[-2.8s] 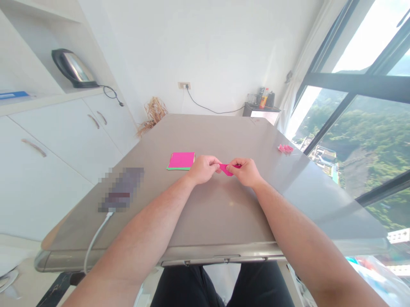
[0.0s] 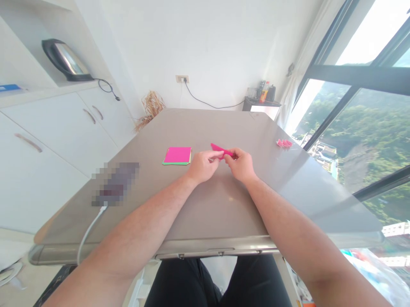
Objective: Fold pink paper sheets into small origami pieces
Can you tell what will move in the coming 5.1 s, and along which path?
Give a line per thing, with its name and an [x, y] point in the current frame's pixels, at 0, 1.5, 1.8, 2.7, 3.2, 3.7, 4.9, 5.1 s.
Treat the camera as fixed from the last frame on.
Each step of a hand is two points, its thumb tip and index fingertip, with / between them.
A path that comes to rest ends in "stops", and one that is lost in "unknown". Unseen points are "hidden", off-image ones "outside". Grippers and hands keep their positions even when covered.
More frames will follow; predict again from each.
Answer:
left hand: [218, 158]/[223, 153] [217, 157]/[217, 154] [216, 156]/[216, 153] [212, 154]/[213, 151] [215, 150]/[213, 152] [217, 156]/[214, 154] [222, 157]/[219, 153] [223, 158]/[219, 153]

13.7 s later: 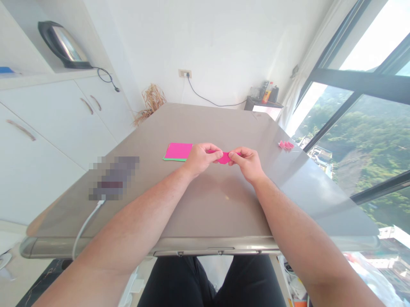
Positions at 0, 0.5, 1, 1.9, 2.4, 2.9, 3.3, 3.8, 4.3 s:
left hand: [225, 154]/[222, 155] [225, 154]/[221, 155] [226, 155]/[223, 158] [222, 153]/[222, 156] [222, 155]/[221, 157] [219, 150]/[216, 153] [213, 147]/[213, 149] [219, 143]/[219, 146] [225, 153]/[224, 147]
right hand: [229, 154]/[228, 157] [227, 155]/[228, 159] [227, 157]/[227, 161] [228, 158]/[228, 161] [228, 158]/[229, 162] [230, 154]/[232, 157] [233, 153]/[233, 156] [225, 157]/[224, 158] [222, 159]/[223, 161]

